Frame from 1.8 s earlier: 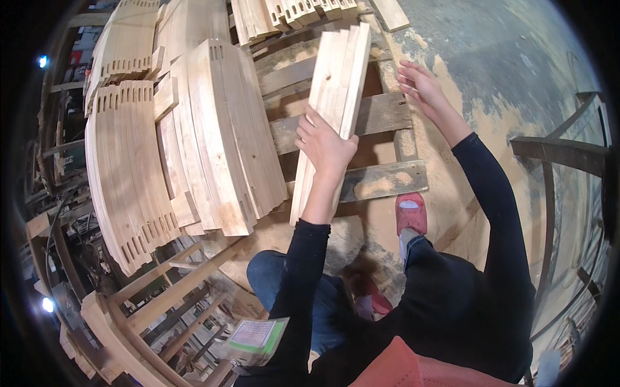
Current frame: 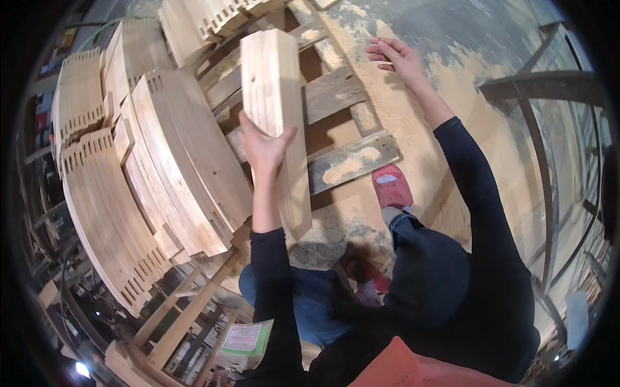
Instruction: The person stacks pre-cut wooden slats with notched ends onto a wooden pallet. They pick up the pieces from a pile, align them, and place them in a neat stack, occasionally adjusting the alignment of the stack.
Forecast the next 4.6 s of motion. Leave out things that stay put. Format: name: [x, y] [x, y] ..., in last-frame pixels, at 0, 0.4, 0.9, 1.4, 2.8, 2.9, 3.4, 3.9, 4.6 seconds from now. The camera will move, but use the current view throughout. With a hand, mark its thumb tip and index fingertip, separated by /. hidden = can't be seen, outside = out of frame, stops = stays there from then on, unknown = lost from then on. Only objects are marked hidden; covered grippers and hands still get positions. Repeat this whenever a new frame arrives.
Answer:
bundle of curved slotted wooden slats: [276, 126] [262, 108] [281, 128] [296, 165] [230, 363] [159, 375] outside [137, 376] [136, 381]
left hand: [291, 129]/[244, 110] [290, 124]/[223, 111] [306, 137]/[246, 125] [258, 156]/[278, 136] unknown
right hand: [379, 41]/[371, 39] [395, 52]/[386, 48] [343, 69]/[335, 67] [316, 94]/[295, 117] unknown

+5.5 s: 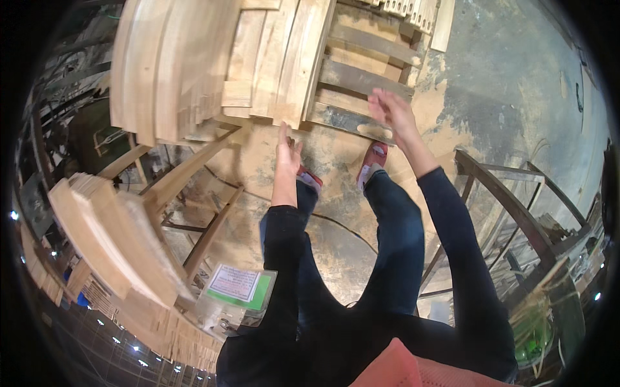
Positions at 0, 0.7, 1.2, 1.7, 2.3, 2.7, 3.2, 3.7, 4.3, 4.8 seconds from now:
bundle of curved slotted wooden slats: [304, 58] [304, 58] [317, 56] [363, 88] [371, 87] [365, 88] [365, 88] [363, 84] [358, 85] [353, 90]
left hand: [282, 123]/[286, 130] [291, 111]/[288, 106] [311, 119]/[310, 112] [349, 98]/[327, 82] [372, 103]/[347, 75] [370, 98]/[350, 67] [369, 85]/[341, 53] [365, 88]/[347, 56] [358, 72]/[345, 67] [357, 75]/[341, 71]
right hand: [382, 94]/[374, 93] [314, 46]/[331, 38] [310, 44]/[320, 39] [364, 78]/[354, 72] [415, 78]/[415, 67] [398, 83]/[405, 74] [364, 101]/[372, 83] [366, 96]/[376, 82] [348, 102]/[370, 85] [346, 98]/[367, 82]

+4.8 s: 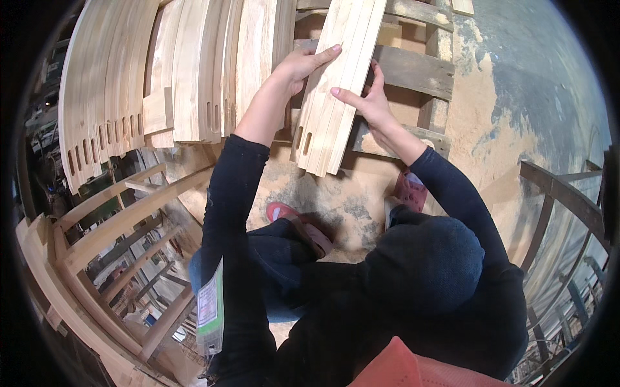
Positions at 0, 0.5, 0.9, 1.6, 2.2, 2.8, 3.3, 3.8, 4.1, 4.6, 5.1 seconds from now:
bundle of curved slotted wooden slats: [341, 73] [343, 78] [346, 69] [365, 68] [359, 65] [354, 61] [381, 82] [433, 59] [411, 58] [388, 53] [388, 53]
bundle of curved slotted wooden slats: [263, 48] [263, 48] [263, 48] [263, 48] [263, 48] [263, 48] [263, 48] [263, 48] [263, 48] [261, 48] [280, 52]
left hand: [344, 48]/[326, 57] [344, 61]/[311, 43] [304, 48]/[322, 52] [390, 77]/[333, 38] [384, 87]/[336, 30] [370, 75]/[332, 22] [386, 80]/[348, 37] [373, 101]/[360, 78] [307, 152]/[313, 136] [285, 142]/[299, 128] [254, 164]/[269, 145]
right hand: [334, 91]/[371, 67] [357, 98]/[384, 70] [357, 99]/[385, 68] [395, 72]/[383, 62] [386, 96]/[388, 71] [367, 99]/[374, 73] [389, 89]/[365, 86] [421, 72]/[459, 38] [403, 75]/[427, 30] [267, 38]/[298, 18] [261, 25]/outside

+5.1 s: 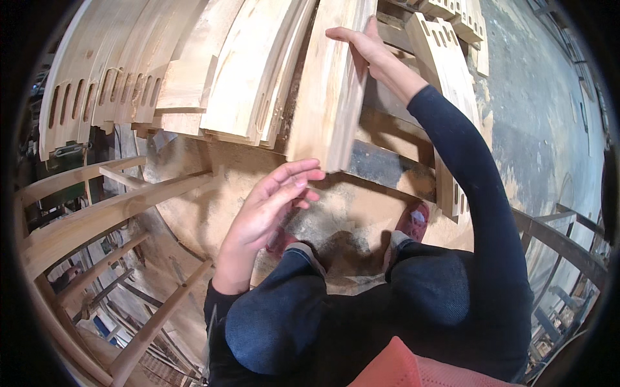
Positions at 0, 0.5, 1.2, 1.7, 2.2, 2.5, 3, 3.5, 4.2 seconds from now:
bundle of curved slotted wooden slats: [334, 68] [408, 81] [392, 91] [413, 100] [383, 101] [382, 91] [414, 99] [385, 98] [381, 94]
left hand: [303, 180]/[316, 162] [316, 164]/[327, 144] [317, 173]/[326, 152] [312, 183]/[321, 163] [309, 175]/[318, 157] [305, 179]/[314, 160] [310, 177]/[317, 158] [308, 172]/[315, 153] [305, 175]/[308, 157]
right hand: [328, 33]/[369, 18] [375, 38]/outside [368, 87]/[385, 36] [392, 52]/[405, 10] [356, 86]/[377, 34] [359, 72]/[385, 27] [394, 44]/[426, 2] [372, 69]/[391, 31] [467, 119]/[487, 120]

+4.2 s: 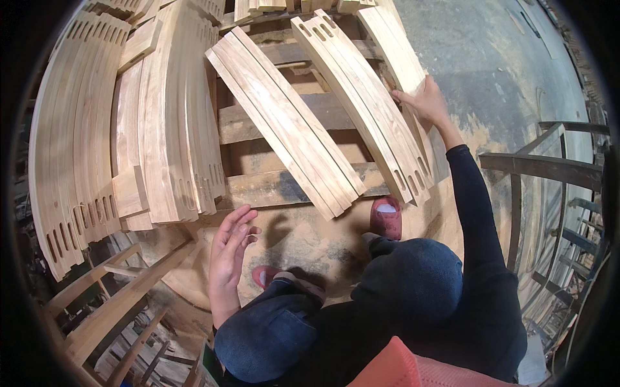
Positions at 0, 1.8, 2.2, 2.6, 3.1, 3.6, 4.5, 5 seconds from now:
bundle of curved slotted wooden slats: [368, 106] [375, 97] [378, 98] [383, 101] [396, 105] [372, 108] [367, 107] [351, 116]
bundle of curved slotted wooden slats: [285, 121] [283, 121] [303, 130] [329, 122] [341, 117] [322, 122] [324, 111] [292, 130]
left hand: [244, 226]/[247, 207] [296, 99]/[231, 101] [275, 120]/[289, 106] [284, 92]/[311, 87] [303, 86]/[320, 87] [283, 100]/[281, 95] [320, 102]/[310, 101] [182, 225]/[197, 219]
right hand: [394, 93]/[421, 82] [356, 115]/[368, 62] [352, 112]/[368, 60] [356, 92]/[387, 57] [381, 88]/[390, 74] [382, 106]/[381, 86] [389, 92]/[400, 74] [236, 105]/[241, 64]

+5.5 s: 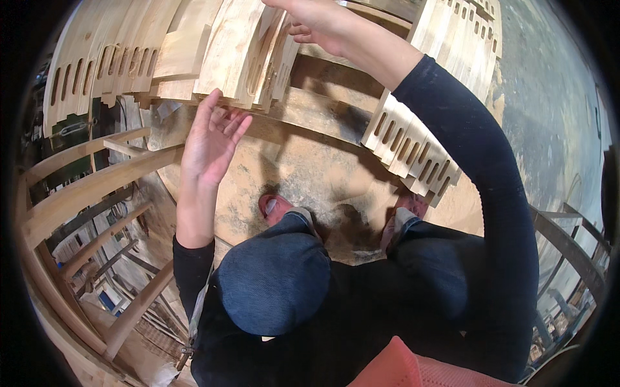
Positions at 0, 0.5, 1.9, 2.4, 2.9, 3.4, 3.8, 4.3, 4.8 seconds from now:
bundle of curved slotted wooden slats: [242, 39] [242, 39] [248, 32] [259, 11] [289, 12] [313, 13] [333, 10] [318, 30] [352, 45]
left hand: [218, 92]/[230, 94] [222, 91]/[233, 92] [210, 82]/[255, 102] [218, 76]/[245, 88] [278, 80]/[298, 91] [226, 108]/[254, 114] [302, 68]/[296, 74] [306, 114]/[299, 97] [326, 91]/[319, 65]
right hand: outside/[282, 5] [251, 2]/[274, 11] [247, 33]/[287, 36] [255, 21]/[302, 31] [269, 20]/[290, 26] [300, 19]/[318, 25] outside/[318, 4] [325, 22]/[318, 33] [359, 46]/[345, 38]

